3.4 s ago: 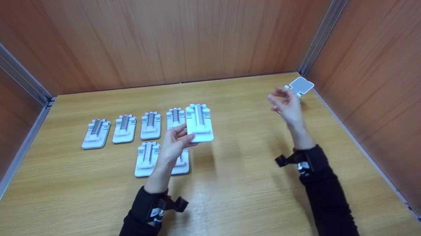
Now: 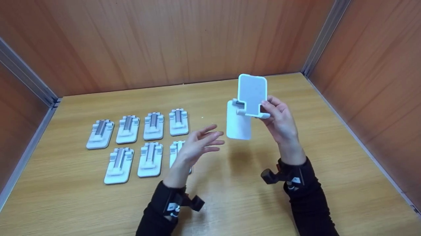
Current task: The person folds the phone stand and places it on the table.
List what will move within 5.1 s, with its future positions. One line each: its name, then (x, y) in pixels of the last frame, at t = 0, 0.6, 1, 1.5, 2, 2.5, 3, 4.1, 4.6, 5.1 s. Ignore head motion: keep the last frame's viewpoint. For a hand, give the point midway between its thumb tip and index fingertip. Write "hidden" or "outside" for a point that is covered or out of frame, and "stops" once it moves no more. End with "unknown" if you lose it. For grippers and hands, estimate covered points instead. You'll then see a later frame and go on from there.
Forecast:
white folding phone stand: (247, 108) (235, 116) (237, 119) (239, 119) (238, 123) (237, 123) (235, 123) (225, 129) (222, 128) (223, 125)
left hand: (214, 129) (219, 133) (219, 134) (221, 135) (225, 138) (223, 138) (221, 137) (217, 136) (214, 134) (212, 130)
right hand: (259, 101) (245, 110) (242, 112) (242, 112) (241, 109) (248, 101) (243, 100) (230, 122) (220, 134) (233, 117)

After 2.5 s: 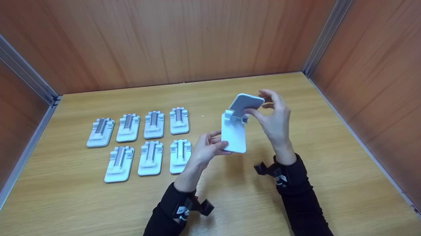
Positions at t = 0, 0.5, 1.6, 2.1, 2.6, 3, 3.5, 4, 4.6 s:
white folding phone stand: (238, 123) (236, 122) (226, 128) (223, 127) (223, 124) stops
left hand: (224, 137) (222, 136) (217, 135) (215, 133) (213, 129) (212, 128) (213, 128) (210, 123) (214, 126)
right hand: (249, 101) (244, 99) (231, 122) (221, 133) (234, 117) (232, 116) (228, 121) stops

